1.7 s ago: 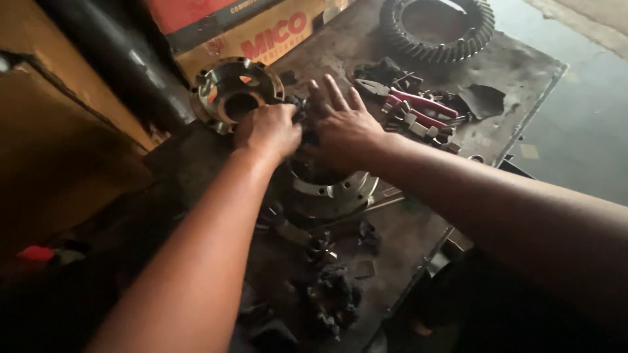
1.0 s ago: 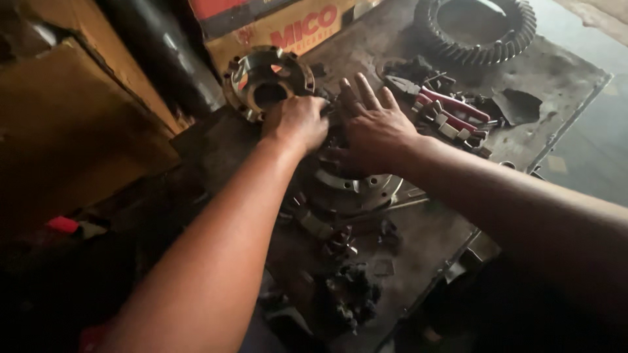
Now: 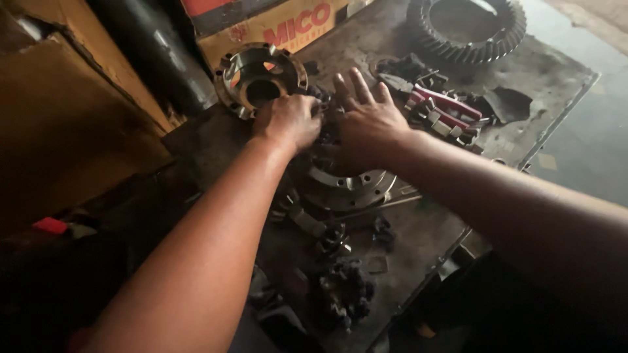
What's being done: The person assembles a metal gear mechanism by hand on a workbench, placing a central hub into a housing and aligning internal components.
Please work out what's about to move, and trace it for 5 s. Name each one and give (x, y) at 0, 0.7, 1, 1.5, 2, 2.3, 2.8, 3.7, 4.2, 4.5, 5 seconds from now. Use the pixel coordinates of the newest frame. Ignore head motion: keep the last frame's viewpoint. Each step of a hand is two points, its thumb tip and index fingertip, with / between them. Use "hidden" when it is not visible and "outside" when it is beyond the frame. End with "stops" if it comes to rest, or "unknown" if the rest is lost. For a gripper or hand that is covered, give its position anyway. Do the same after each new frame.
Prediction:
large round metal gear housing with bolt-hole flange: (345, 166) (351, 167) (345, 167) (346, 177) (347, 179) (346, 175) (346, 175) (344, 173) (344, 170) (346, 164) (348, 163)
left hand: (322, 112)/(316, 110) (316, 121)/(308, 118) (316, 119)/(305, 122) (303, 112)/(291, 132) (302, 105)/(291, 119) (298, 107)/(299, 105) (300, 104)/(293, 106) (295, 105)/(288, 114) (301, 115)/(289, 129) (303, 117)/(293, 125) (295, 119)/(292, 123)
right hand: (322, 157)/(332, 98) (327, 139)/(329, 102) (339, 114)/(330, 107) (312, 182)/(293, 139) (312, 187)/(292, 150) (307, 182)/(295, 132) (302, 185)/(293, 125) (306, 173)/(297, 128) (310, 167)/(299, 114) (323, 159)/(301, 142) (307, 124)/(320, 92)

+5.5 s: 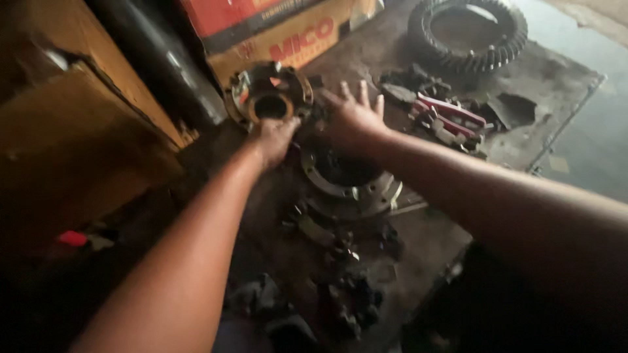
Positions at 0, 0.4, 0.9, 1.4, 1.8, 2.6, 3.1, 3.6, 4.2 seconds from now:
left hand: (298, 121)/(292, 125) (298, 123)/(294, 127) (301, 115)/(293, 126) (297, 103)/(297, 110) (295, 105)/(291, 114) (300, 105)/(299, 109) (304, 107)/(298, 108) (304, 111)/(298, 119) (305, 111)/(303, 118)
right hand: (311, 133)/(317, 89) (308, 123)/(310, 99) (300, 187)/(296, 126) (299, 190)/(289, 136) (307, 186)/(301, 125) (306, 190)/(300, 126) (305, 184)/(297, 123) (305, 181)/(294, 120) (308, 183)/(303, 124)

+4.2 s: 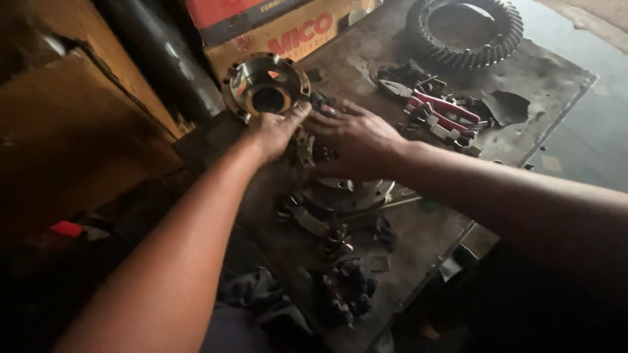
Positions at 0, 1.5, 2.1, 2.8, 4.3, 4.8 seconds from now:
left hand: (305, 106)/(303, 113) (304, 104)/(296, 117) (308, 106)/(295, 124) (310, 109)/(293, 129) (306, 107)/(293, 117) (308, 109)/(293, 130)
right hand: (308, 178)/(304, 119) (304, 179)/(293, 125) (312, 180)/(304, 119) (312, 182)/(307, 125) (303, 200)/(287, 136) (301, 178)/(295, 118)

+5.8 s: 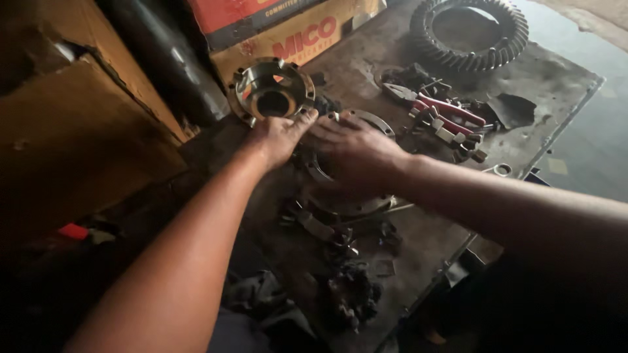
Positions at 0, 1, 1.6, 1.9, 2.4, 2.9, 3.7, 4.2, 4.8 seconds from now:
large round metal gear housing with bolt-hole flange: (351, 165) (348, 176) (349, 170) (347, 178) (345, 187) (346, 177) (349, 169) stops
left hand: (313, 117)/(300, 136) (326, 143)/(309, 138) (313, 155)/(295, 127) (311, 160)/(303, 162) (303, 122)/(299, 140) (308, 113)/(301, 137) (318, 112)/(305, 133) (316, 113)/(304, 134) (315, 117)/(301, 139)
right hand: (316, 189)/(308, 140) (370, 93)/(372, 90) (365, 113)/(355, 102) (326, 179)/(311, 151) (313, 200)/(316, 158) (306, 187)/(317, 127) (308, 187)/(307, 129) (313, 159)/(327, 111) (313, 158)/(325, 118)

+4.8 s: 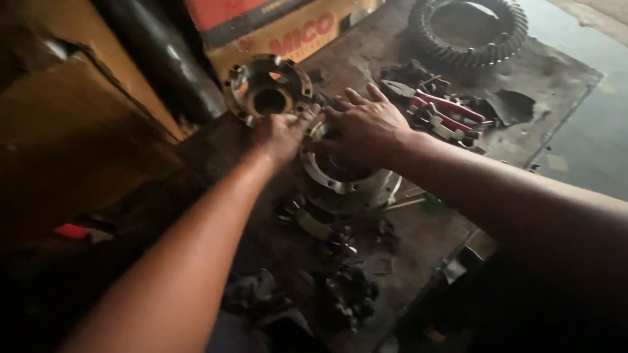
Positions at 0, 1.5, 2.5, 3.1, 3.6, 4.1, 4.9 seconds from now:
right hand: (313, 151)/(324, 110) (306, 180)/(311, 122) (299, 187)/(299, 130) (302, 164)/(315, 106) (304, 173)/(312, 138) (307, 175)/(314, 128) (297, 176)/(294, 121)

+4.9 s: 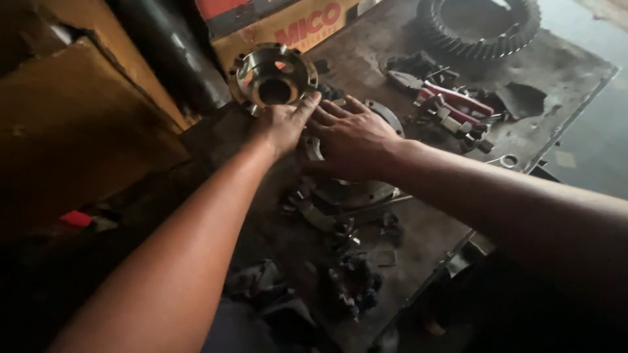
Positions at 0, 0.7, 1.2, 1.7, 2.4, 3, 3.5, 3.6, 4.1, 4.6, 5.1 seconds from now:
large round metal gear housing with bolt-hole flange: (354, 154) (355, 153) (355, 153) (355, 151) (356, 151) (365, 144) stops
metal cross shaft with two small bevel gears: (318, 217) (318, 217) (318, 217) (318, 217) (318, 217) (318, 217) (325, 224) (323, 222) (324, 208) (327, 219) (324, 205)
left hand: (316, 99)/(306, 122) (314, 98)/(307, 120) (314, 97)/(306, 120) (315, 94)/(304, 118) (319, 103)/(302, 132) (313, 162)/(294, 153) (309, 226)/(314, 213) (308, 225)/(315, 217) (305, 215)/(318, 201) (295, 224)/(307, 201) (294, 217)/(305, 188)
right hand: (304, 171)/(302, 114) (307, 176)/(303, 110) (304, 171)/(297, 110) (305, 184)/(304, 121) (320, 153)/(323, 97) (423, 102)/(421, 104) (419, 98)/(419, 91) (406, 97)/(404, 88) (392, 94)/(388, 88) (352, 246)/(350, 209) (343, 240)/(356, 212)

